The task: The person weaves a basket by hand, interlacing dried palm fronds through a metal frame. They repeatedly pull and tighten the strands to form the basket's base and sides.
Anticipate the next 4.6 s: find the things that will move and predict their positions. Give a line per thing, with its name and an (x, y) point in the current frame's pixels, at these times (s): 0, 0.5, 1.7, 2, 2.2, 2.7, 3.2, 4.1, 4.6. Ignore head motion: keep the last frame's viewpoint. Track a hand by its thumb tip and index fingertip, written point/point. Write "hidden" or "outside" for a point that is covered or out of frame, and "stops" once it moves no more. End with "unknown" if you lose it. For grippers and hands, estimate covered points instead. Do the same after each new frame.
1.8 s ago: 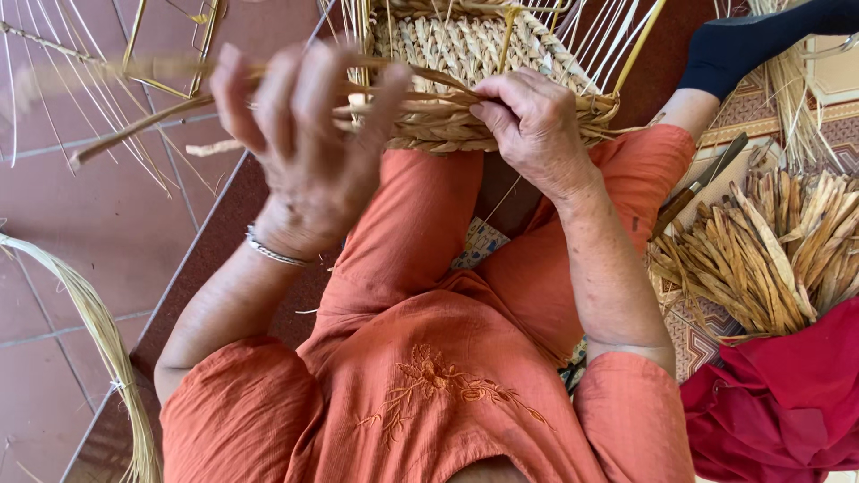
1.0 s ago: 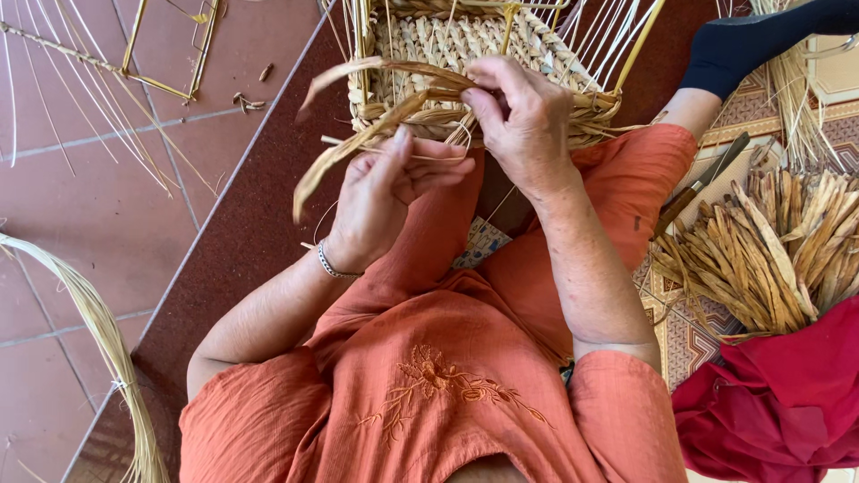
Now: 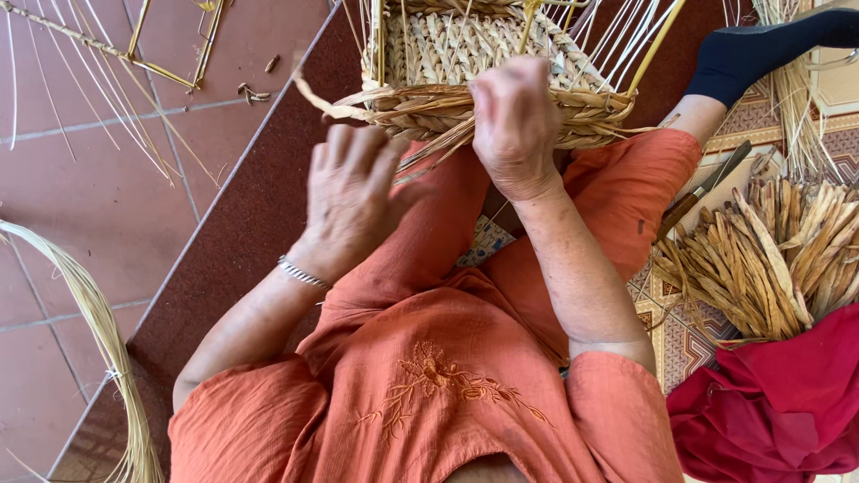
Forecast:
woven basket on metal frame: (483, 67) (489, 63) (484, 63) (485, 59) (495, 55) (535, 68) (536, 63) (545, 74) (526, 74)
dried palm frond strand: hidden hidden hidden hidden hidden hidden (699, 278) (698, 214) (532, 186)
left hand: (415, 184)/(394, 146) (396, 97)/(410, 95) (399, 110)/(375, 71) (405, 100)/(376, 92) (419, 112)/(394, 111) (429, 116)/(409, 110) (419, 119)/(395, 109) (429, 118)/(408, 103) (500, 197)/(501, 171)
right hand: (475, 74)/(485, 72) (458, 104)/(460, 97) (452, 102)/(456, 101) (455, 69)/(470, 88) (471, 70)/(484, 79) (707, 237)/(728, 227) (706, 260)/(711, 261) (686, 227)/(701, 228) (528, 205)/(538, 194)

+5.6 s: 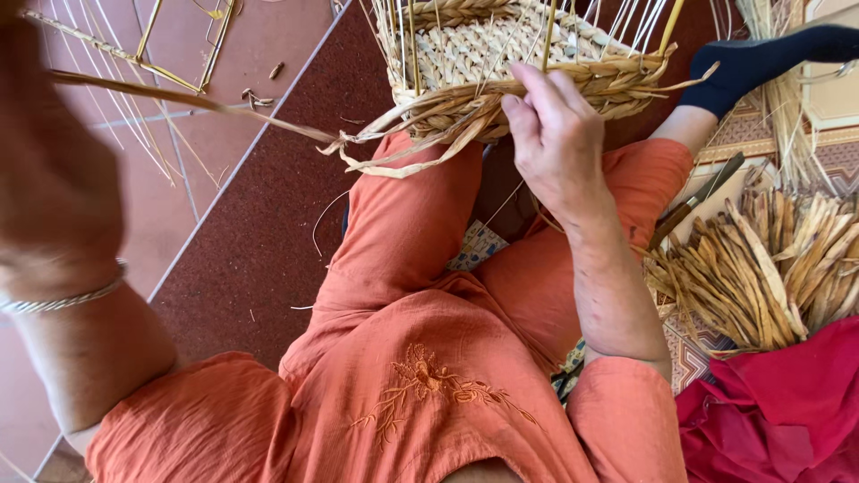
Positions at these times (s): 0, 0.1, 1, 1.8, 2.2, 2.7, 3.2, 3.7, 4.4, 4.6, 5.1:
woven basket on metal frame: (503, 64) (502, 62) (498, 57) (501, 61) (503, 60) (497, 56) (504, 58) (502, 60) (490, 65) (487, 63) (487, 56)
dried palm frond strand: (228, 110) (255, 109) (477, 100) (396, 83) (441, 47) (421, 47) (360, 140) (395, 90) (371, 116) (374, 118) (389, 82)
right hand: (512, 101)/(515, 73) (492, 90)/(497, 65) (487, 74)/(493, 80) (460, 103)/(462, 94) (482, 101)/(482, 94) (480, 98)/(480, 89) (445, 87)/(454, 84) (458, 104)/(460, 103) (438, 73)/(433, 63) (430, 98)/(427, 95) (429, 110)/(431, 99)

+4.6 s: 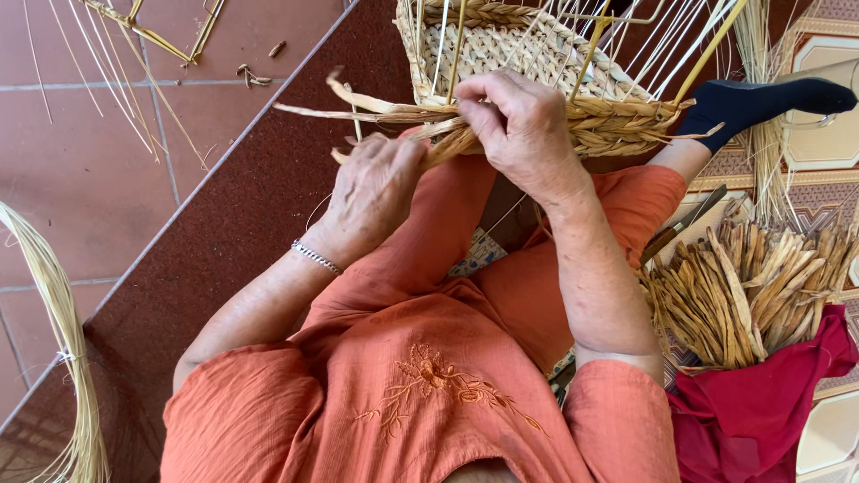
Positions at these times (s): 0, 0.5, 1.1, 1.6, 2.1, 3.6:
dried palm frond strand: (403, 110) (428, 75) (447, 37) (422, 28) (406, 53) (293, 123)
left hand: (418, 162)/(423, 147) (415, 52)/(405, 37) (455, 76)/(469, 37) (404, 73)/(419, 49) (351, 74)/(340, 76) (407, 110)/(397, 108)
right hand: (464, 98)/(462, 94) (462, 109)/(464, 98) (467, 81)/(466, 74) (447, 92)/(470, 85) (449, 85)/(457, 82) (453, 89)/(459, 89)

